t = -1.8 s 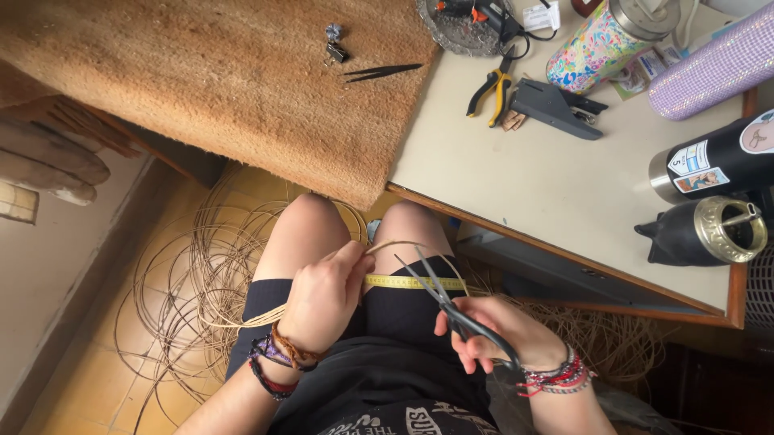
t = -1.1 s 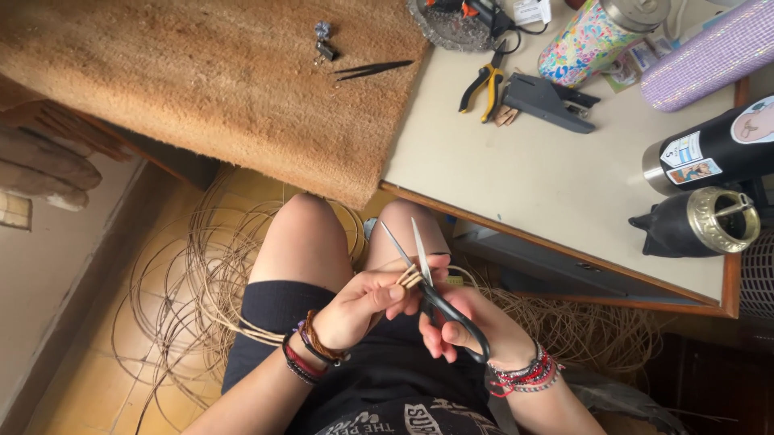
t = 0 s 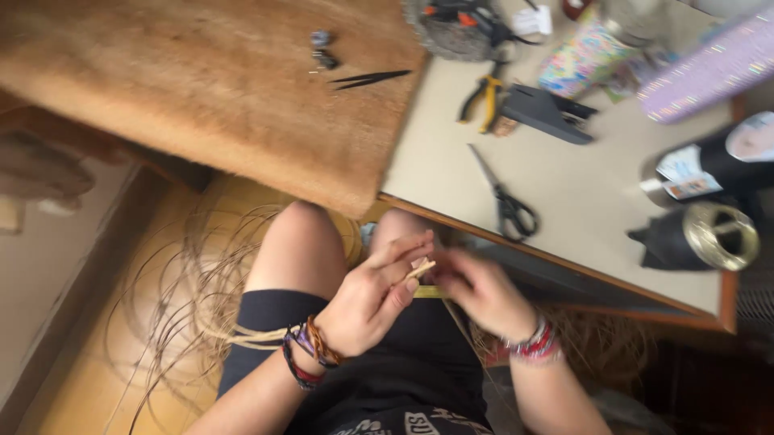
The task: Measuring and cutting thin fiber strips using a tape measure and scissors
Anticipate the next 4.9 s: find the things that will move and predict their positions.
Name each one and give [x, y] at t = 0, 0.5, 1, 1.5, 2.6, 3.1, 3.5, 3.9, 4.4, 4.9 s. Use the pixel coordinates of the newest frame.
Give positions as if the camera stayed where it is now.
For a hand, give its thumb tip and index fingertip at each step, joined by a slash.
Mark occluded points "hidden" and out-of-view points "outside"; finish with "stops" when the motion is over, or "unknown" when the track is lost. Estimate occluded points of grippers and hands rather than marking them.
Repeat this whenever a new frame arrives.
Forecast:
yellow tape measure: [426, 291] [426, 291] [414, 284] [398, 324] [327, 349] [330, 332] [341, 322] [351, 315] [309, 315] [356, 321]
folded bunch of tan fiber strips: [269, 335] [204, 297] hidden hidden hidden hidden hidden hidden hidden hidden
long tan fiber strip: [457, 320] [400, 282] [392, 284] [385, 313] [331, 344] [333, 326] [343, 316] [353, 309] [295, 317] [309, 318]
left hand: [412, 285]/[434, 253] [293, 266]/[279, 236] [390, 278]/[396, 265] [380, 322]/[386, 315] [329, 373]/[330, 351] [315, 339]/[314, 324] [289, 310]/[283, 305] [266, 294]/[256, 293] [224, 288]/[171, 244] [308, 321]/[298, 310]
right hand: [439, 277]/[425, 255] [429, 306]/[415, 303] [428, 297]/[425, 298] [415, 315]/[412, 317] [370, 351]/[374, 355] [367, 340]/[368, 346] [400, 325]/[391, 320] [441, 329]/[431, 334] [396, 329]/[391, 337] [408, 319]/[404, 331]

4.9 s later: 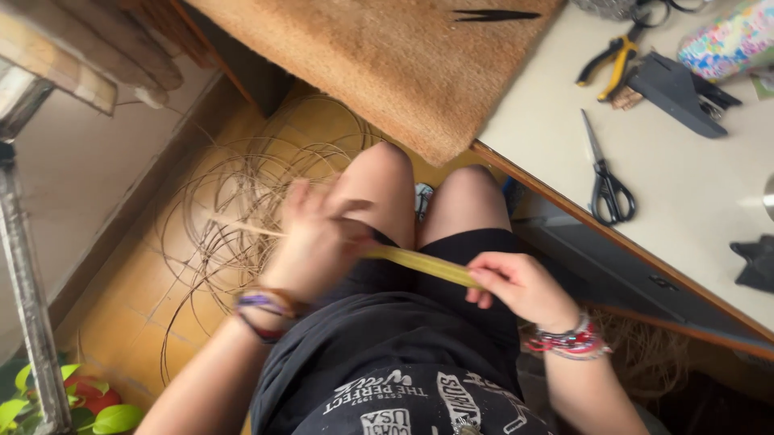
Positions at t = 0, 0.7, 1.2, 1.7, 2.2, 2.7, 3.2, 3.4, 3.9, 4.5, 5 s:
yellow tape measure: [421, 262] [352, 250] [431, 258] [442, 279] [471, 294] [459, 298] [455, 308] [455, 293] [424, 284] stops
long tan fiber strip: [375, 249] [430, 293] [435, 259] [433, 280] [447, 288] [468, 295] [471, 301] [468, 289] [506, 276] [489, 249] [471, 224]
left hand: [374, 251]/[367, 239] [462, 309]/[448, 292] [360, 236]/[348, 234] [474, 299]/[462, 264] [434, 285]/[425, 290] [398, 282]/[387, 287] [392, 293]/[382, 299] [407, 287]/[405, 277] [514, 284]/[505, 289] [501, 246]/[487, 202] [438, 162]/[464, 175]
right hand: [472, 273]/[465, 284] [470, 304]/[467, 310] [539, 291]/[530, 292] [502, 297]/[498, 299] [544, 308]/[536, 301] [551, 315]/[546, 314] [547, 315]/[546, 317] [550, 309]/[549, 310] [513, 284]/[507, 283] [493, 253]/[468, 255] [507, 271]/[494, 279]

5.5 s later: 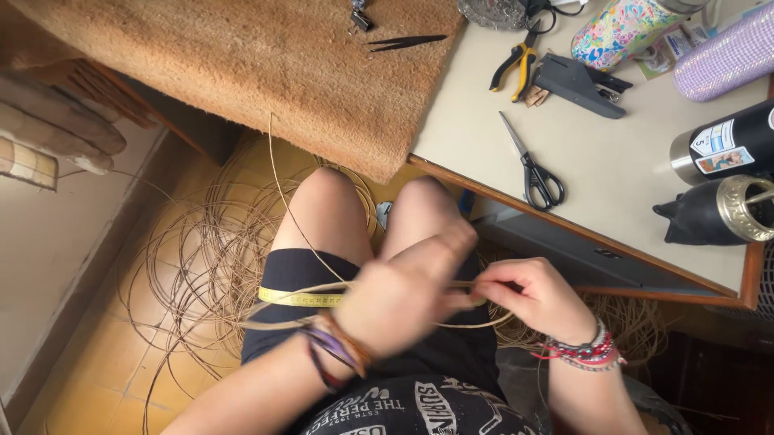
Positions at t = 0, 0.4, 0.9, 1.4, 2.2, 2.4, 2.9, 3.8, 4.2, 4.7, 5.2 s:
yellow tape measure: [308, 298] [308, 298] [308, 298] [308, 298] [308, 298] [308, 298] [308, 298] [392, 286] [436, 298] [437, 293] [434, 289]
long tan fiber strip: [453, 286] [418, 239] [422, 261] [327, 293] [405, 252] [399, 250] [360, 220] [402, 251] [336, 254] [350, 244] [362, 248]
left hand: [473, 301]/[472, 235] [309, 228]/[307, 221] [379, 280]/[364, 274] [451, 297]/[448, 245] [389, 257]/[383, 257] [382, 255]/[373, 257] [296, 241]/[291, 223] [336, 275]/[332, 285] [431, 297]/[436, 287] [445, 299]/[443, 289] [457, 307]/[448, 293]
right hand: [475, 287]/[475, 299] [559, 273]/[542, 281] [488, 278]/[475, 279] [444, 279]/[444, 289] [435, 245]/[419, 250] [424, 249]/[413, 257] [424, 228]/[421, 234] [486, 262]/[480, 270] [457, 276]/[447, 284] [449, 265]/[438, 277] [451, 266]/[444, 276]

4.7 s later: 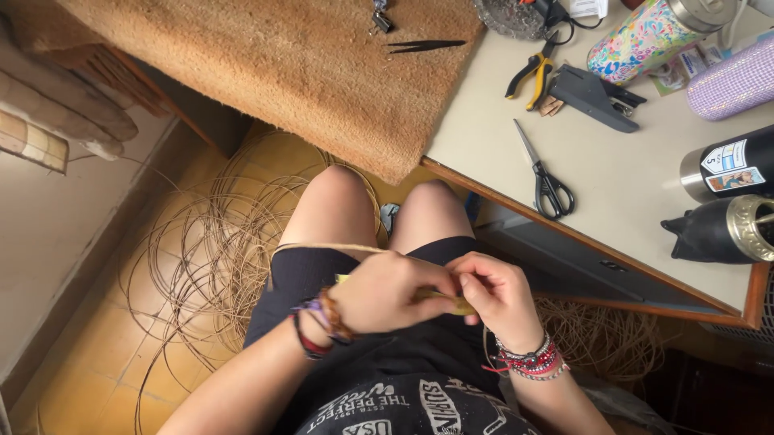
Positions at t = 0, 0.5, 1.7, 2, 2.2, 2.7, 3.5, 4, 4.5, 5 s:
yellow tape measure: [450, 303] [446, 299] [442, 272] [425, 258] [418, 259] [443, 267] [453, 276] [453, 275] [455, 275] [426, 272]
long tan fiber strip: [363, 249] [374, 254] [383, 234] [411, 241] [406, 246] [376, 234] [397, 264] [398, 263] [359, 245] [341, 247]
left hand: [456, 310]/[454, 299] [468, 319]/[458, 304] [423, 251]/[420, 265] [352, 209]/[355, 230] [331, 202]/[338, 221] [338, 224]/[313, 202] [395, 267]/[385, 262] [386, 265]/[376, 261] [444, 289]/[448, 262] [420, 270]/[412, 273]
right hand: [461, 275]/[448, 287] [462, 276]/[454, 287] [468, 277]/[457, 268] [505, 291]/[492, 299] [514, 301]/[501, 304] [504, 294]/[493, 296] [508, 290]/[498, 288] [510, 290]/[502, 288] [468, 282]/[469, 282] [438, 274]/[431, 269]

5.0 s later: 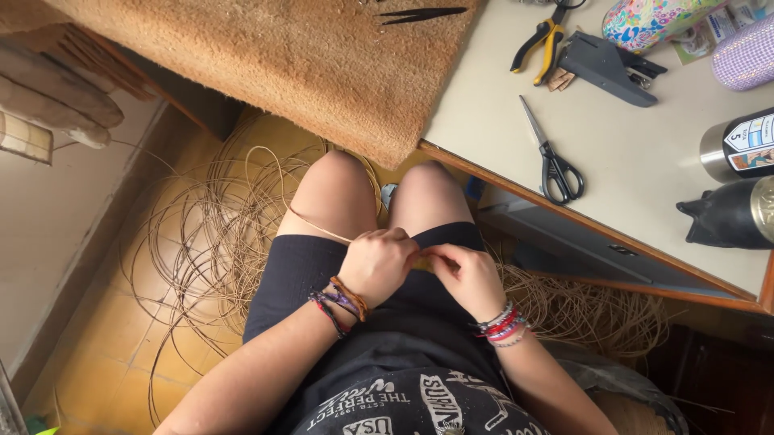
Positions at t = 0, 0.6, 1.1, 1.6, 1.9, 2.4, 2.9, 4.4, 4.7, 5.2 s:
black-handled scissors: [549, 156] [547, 162] [522, 249] [449, 280] [439, 290] [502, 181] [512, 144] stops
yellow tape measure: [421, 261] [444, 260] stops
long tan fiber strip: [333, 234] [444, 214] [436, 195] [433, 249] [414, 273] [409, 239] [443, 247] [391, 228] [357, 287] [431, 270]
left hand: [416, 256]/[408, 259] [425, 223]/[421, 223] [420, 206]/[424, 207] [428, 254]/[426, 258] [404, 289]/[396, 314] [402, 255]/[403, 278] [436, 257]/[429, 279] [295, 167]/[312, 153] [478, 297]/[454, 283] [408, 292]/[386, 206]
right hand: [435, 261]/[427, 256] [553, 192]/[564, 162] [513, 287]/[515, 245] [430, 317]/[429, 272] [433, 323]/[427, 299] [513, 217]/[526, 178] [503, 188]/[508, 162] [514, 272]/[501, 285] [468, 286]/[473, 296] [515, 287]/[506, 289]

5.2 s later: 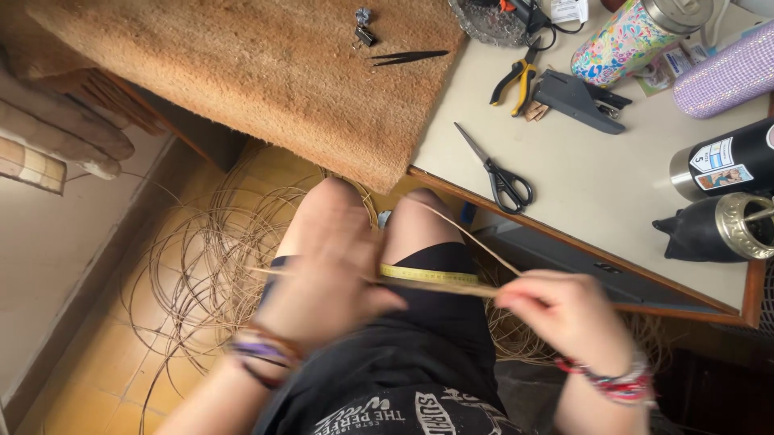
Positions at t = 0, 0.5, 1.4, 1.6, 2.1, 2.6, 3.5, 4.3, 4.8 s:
long tan fiber strip: [423, 285] [420, 263] [419, 274] [408, 244] [416, 243] [417, 258] [344, 296] [428, 283] [402, 263]
left hand: [402, 307]/[380, 226] [353, 277]/[332, 256] [372, 288]/[385, 284] [303, 243]/[295, 249] [313, 251]/[326, 247] [340, 272]/[344, 276] [442, 322]/[450, 256] [405, 292]/[394, 296] [360, 278]/[351, 251]
right hand: [503, 300]/[495, 302] [533, 290]/[524, 291] [488, 292]/[481, 291] [534, 282]/[524, 283] [527, 282]/[527, 277] [512, 286]/[506, 279] [446, 296]/[451, 302] [472, 283]/[461, 293] [479, 277]/[472, 285]

